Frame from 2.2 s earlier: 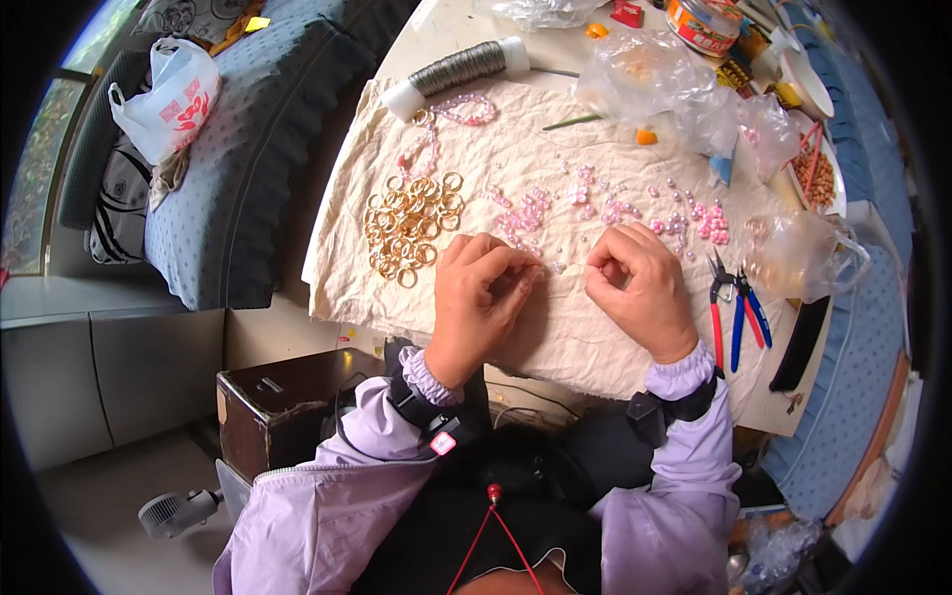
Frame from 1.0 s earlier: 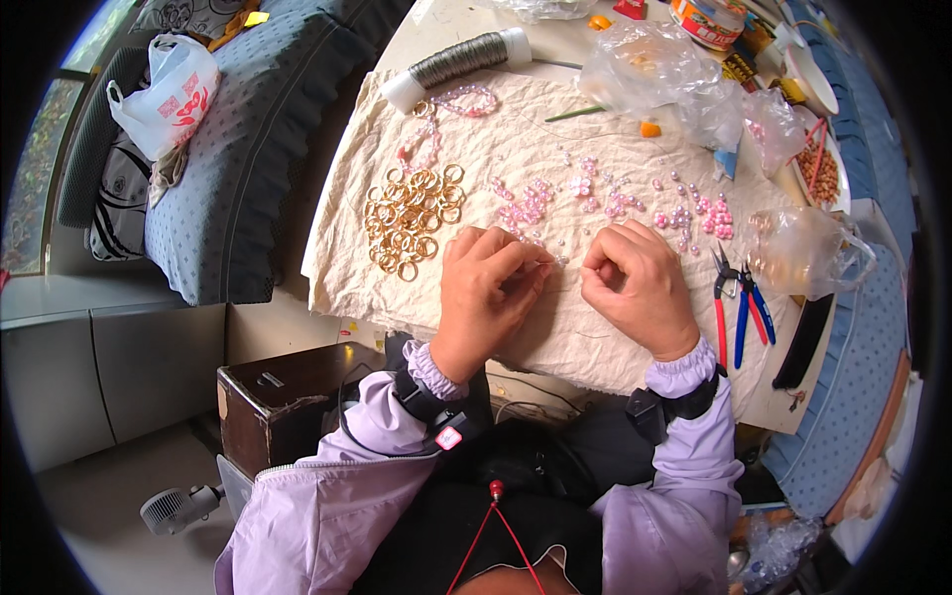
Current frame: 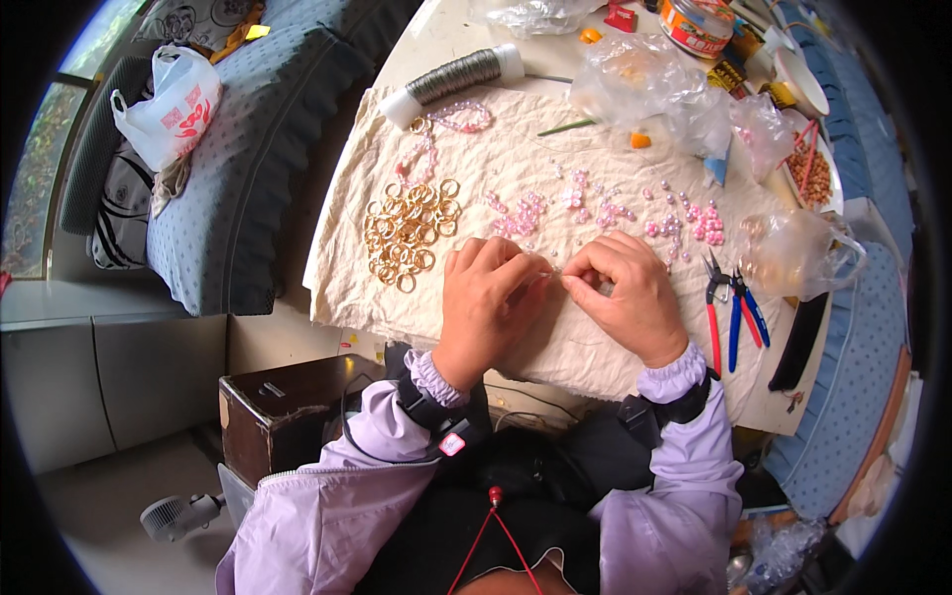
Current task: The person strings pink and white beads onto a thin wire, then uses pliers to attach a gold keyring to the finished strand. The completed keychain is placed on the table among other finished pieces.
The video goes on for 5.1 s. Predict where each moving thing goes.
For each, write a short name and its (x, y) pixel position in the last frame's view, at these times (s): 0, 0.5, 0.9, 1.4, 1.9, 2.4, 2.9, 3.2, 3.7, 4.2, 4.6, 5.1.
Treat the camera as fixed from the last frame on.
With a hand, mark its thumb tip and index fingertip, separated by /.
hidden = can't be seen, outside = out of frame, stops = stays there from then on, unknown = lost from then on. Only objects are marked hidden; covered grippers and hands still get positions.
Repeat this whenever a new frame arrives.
cluster of small pink beads: (519, 217) (519, 217) (519, 217) (519, 217) (519, 217) (519, 217) (524, 224) (531, 225) (541, 228) stops
left hand: (537, 283)/(542, 269) (543, 279)/(542, 266) (547, 264)/(542, 254) (552, 247)/(550, 235) (537, 263)/(528, 258) (519, 232)/(516, 220) (521, 226)/(526, 208) (545, 263)/(560, 214) (506, 263)/(515, 243) (529, 265)/(542, 244) (531, 267)/(544, 243) (534, 267)/(554, 242)
right hand: (570, 280)/(583, 280) (566, 274)/(575, 263) (594, 252)/(603, 246) (591, 246)/(601, 241) (586, 258)/(592, 249) (592, 253)/(601, 249) (596, 249)/(603, 243) (600, 248)/(609, 242) (598, 253)/(605, 245) stops

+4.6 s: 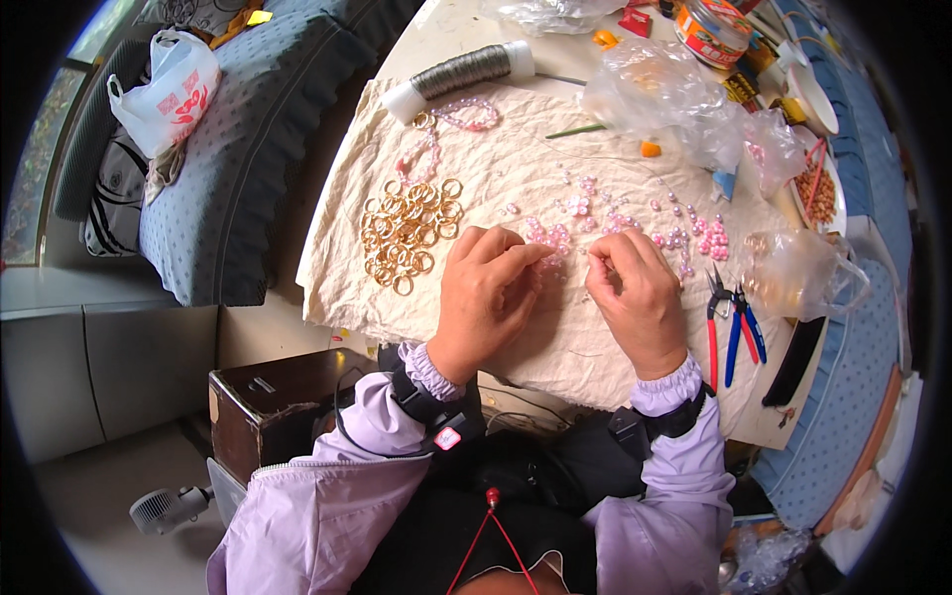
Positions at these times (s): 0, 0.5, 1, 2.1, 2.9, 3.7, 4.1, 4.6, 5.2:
left hand: (532, 273)/(547, 249) (535, 273)/(557, 249) (536, 272)/(558, 250) (536, 272)/(550, 254) (533, 272)/(540, 261) (550, 272)/(563, 250) stops

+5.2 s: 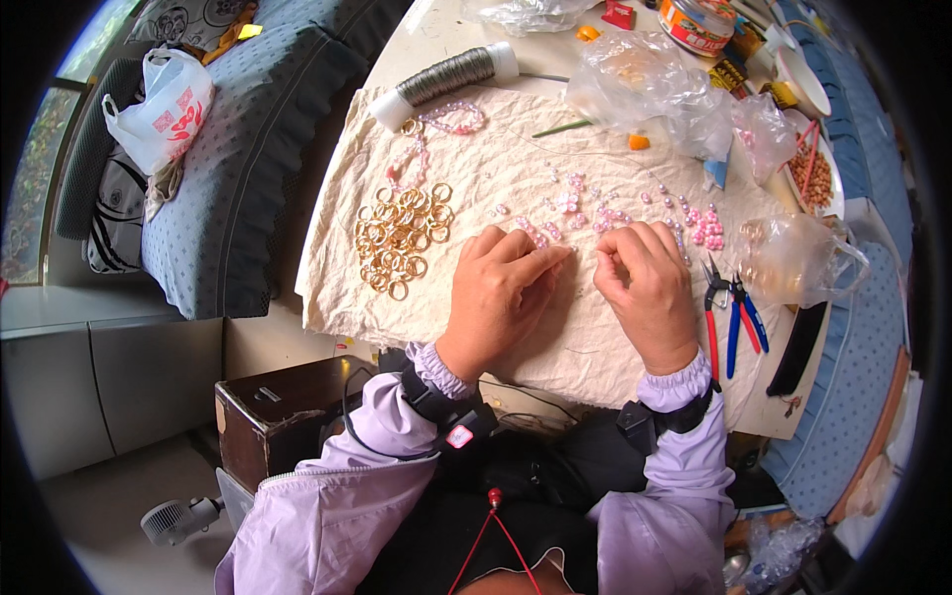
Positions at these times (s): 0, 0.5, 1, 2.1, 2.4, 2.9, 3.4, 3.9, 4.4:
thin wire strung with pink and white beads: (678, 231) (677, 232) (677, 237) (671, 273) (670, 238) (674, 243) stops
left hand: (549, 273)/(561, 253) (551, 273)/(561, 252) (550, 272)/(551, 259) (519, 254)/(516, 247) (526, 254)/(524, 251) (533, 265)/(527, 255) (524, 271)/(525, 256) stops
right hand: (606, 257)/(615, 253) (603, 256)/(611, 253) (590, 260)/(600, 256) (740, 243)/(733, 222) (605, 258)/(611, 247) (587, 265)/(596, 259) (575, 265)/(582, 257) stops

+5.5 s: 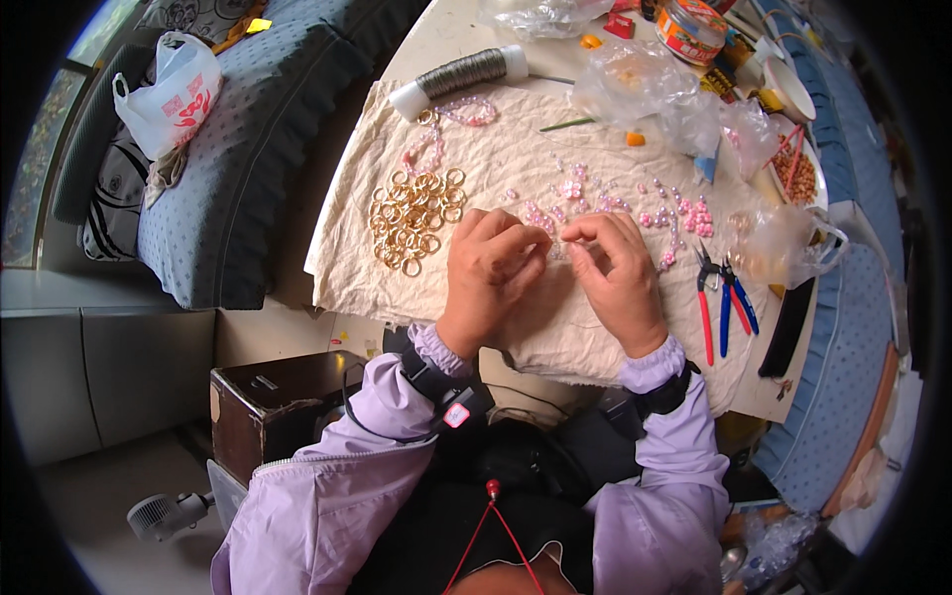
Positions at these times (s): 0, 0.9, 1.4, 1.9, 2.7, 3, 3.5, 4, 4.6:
right hand: (566, 248)/(572, 233) (589, 263)/(600, 260) (586, 260)/(592, 258) (573, 258)/(582, 253) (586, 240)/(595, 232) (582, 237)/(589, 230) (579, 237)/(583, 225) (582, 238)/(586, 227) (572, 241)/(579, 237)

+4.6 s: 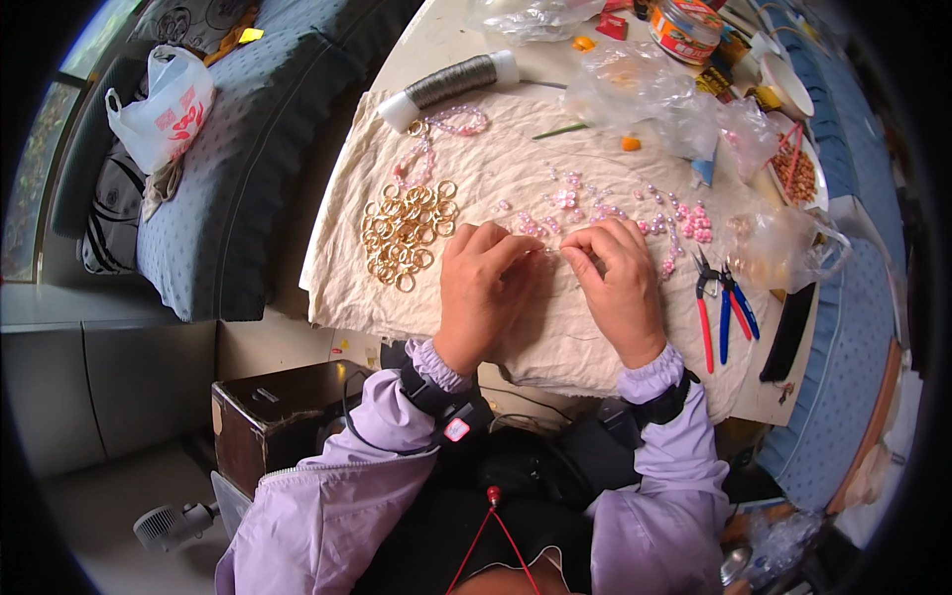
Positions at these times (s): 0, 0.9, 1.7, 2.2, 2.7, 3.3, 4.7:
thin wire strung with pink and white beads: (672, 238) (663, 269) (632, 278) (641, 274) (665, 242) stops
left hand: (528, 260)/(536, 245) (510, 257)/(508, 250) (512, 249)/(511, 246) (522, 256)/(520, 252) (536, 271)/(533, 263) (534, 279)/(524, 274) (537, 285)/(534, 273)
right hand: (568, 251)/(575, 247) (740, 238)/(738, 219) (649, 276)/(652, 250) (630, 275)/(633, 251) (574, 270)/(582, 263) (582, 272)/(590, 271) (582, 273)/(589, 271)

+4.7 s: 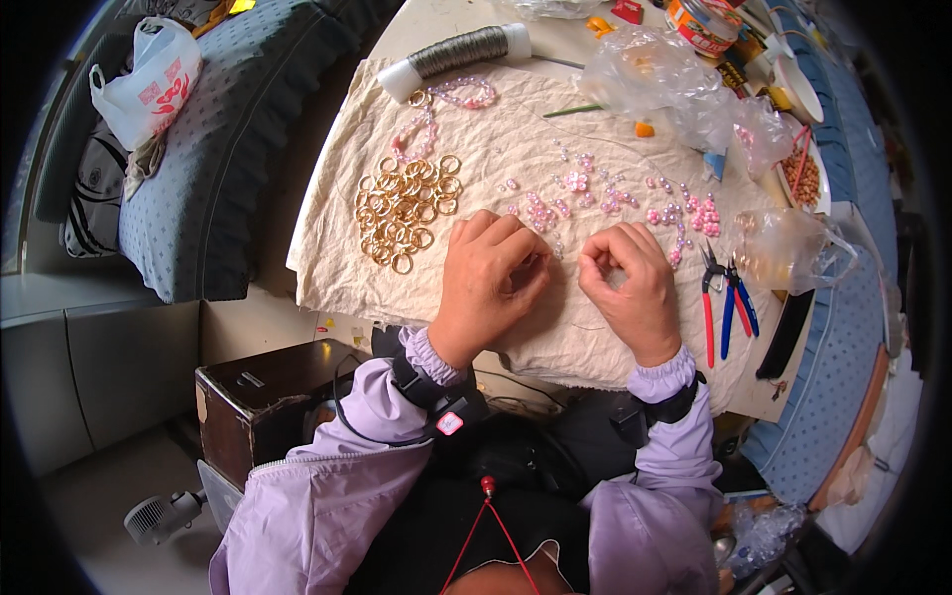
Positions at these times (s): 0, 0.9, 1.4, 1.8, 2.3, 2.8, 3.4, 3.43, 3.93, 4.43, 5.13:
left hand: (541, 269)/(538, 257) (547, 264)/(545, 251) (540, 257)/(542, 245) (537, 238)/(544, 223) (542, 230)/(550, 212) (542, 235)/(550, 214) (544, 240)/(547, 226) (542, 239)/(545, 224) (525, 244)/(523, 232) (530, 258)/(531, 247) (533, 258)/(535, 249)
right hand: (588, 259)/(596, 258) (574, 259)/(586, 255) (580, 251)/(590, 239) (599, 230)/(608, 223) (592, 219)/(600, 211) (585, 225)/(592, 218) (573, 232)/(579, 217) (576, 231)/(582, 217) (588, 245)/(597, 243) stops

